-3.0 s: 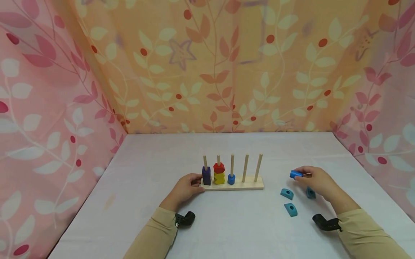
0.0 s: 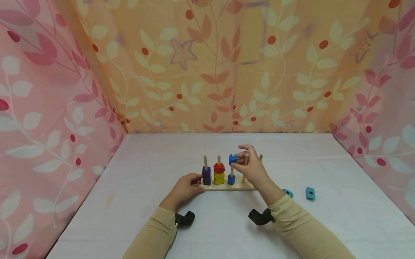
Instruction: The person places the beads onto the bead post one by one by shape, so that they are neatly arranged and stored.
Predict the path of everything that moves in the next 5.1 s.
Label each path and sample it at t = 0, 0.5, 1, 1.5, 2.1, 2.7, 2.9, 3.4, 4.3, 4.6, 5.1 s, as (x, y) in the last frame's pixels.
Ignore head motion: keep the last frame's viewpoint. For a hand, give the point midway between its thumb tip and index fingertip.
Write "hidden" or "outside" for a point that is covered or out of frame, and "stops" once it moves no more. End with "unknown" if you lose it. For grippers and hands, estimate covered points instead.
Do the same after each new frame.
blue cylindrical bead: (233, 159) (232, 166) (232, 171) stops
teal arch-shaped bead: (291, 208) (291, 208) (291, 208) (291, 208) (291, 208) (291, 208) (291, 208) (291, 212) (289, 203) (288, 183) (278, 146)
right hand: (235, 155) (233, 167) (233, 172) (233, 172) (248, 172) (281, 194) (287, 200) (290, 212) (292, 206) (288, 184) (279, 147)

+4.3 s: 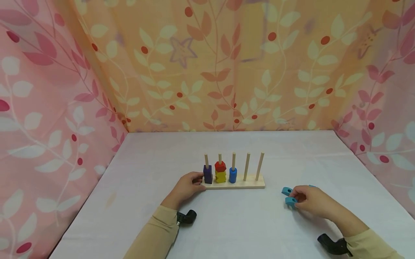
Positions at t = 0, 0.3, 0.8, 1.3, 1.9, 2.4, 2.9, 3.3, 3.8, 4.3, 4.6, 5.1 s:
teal arch-shaped bead: (290, 201) (289, 181) (279, 144) (255, 142) (248, 149) (247, 154) (246, 164) (244, 173) (244, 178) stops
right hand: (293, 205) (289, 183) (280, 145) (257, 143) (249, 150) (248, 155) (247, 165) (246, 174) (246, 179) (256, 177) (275, 182) (288, 197)

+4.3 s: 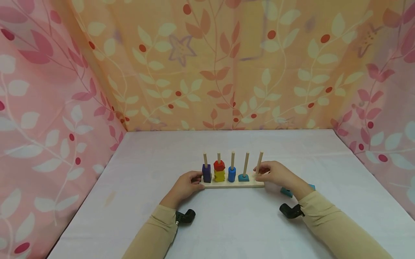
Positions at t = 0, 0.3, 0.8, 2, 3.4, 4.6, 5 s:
teal arch-shaped bead: (286, 192) (286, 192) (288, 194) (266, 144) (247, 152) (243, 174) (244, 174)
right hand: (255, 176) (274, 182) (288, 197) (268, 146) (248, 153) (246, 176) (255, 173)

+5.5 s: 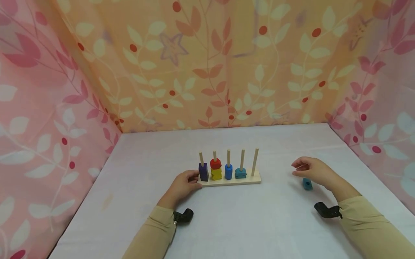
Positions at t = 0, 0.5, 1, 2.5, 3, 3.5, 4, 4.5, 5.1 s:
teal arch-shaped bead: (307, 184) (306, 186) (302, 185) (294, 170) (275, 146) (255, 141) (246, 145) (242, 150) (241, 162)
right hand: (292, 171) (306, 184) (303, 185) (293, 169) (275, 144) (256, 139) (245, 144) (243, 150) (243, 163)

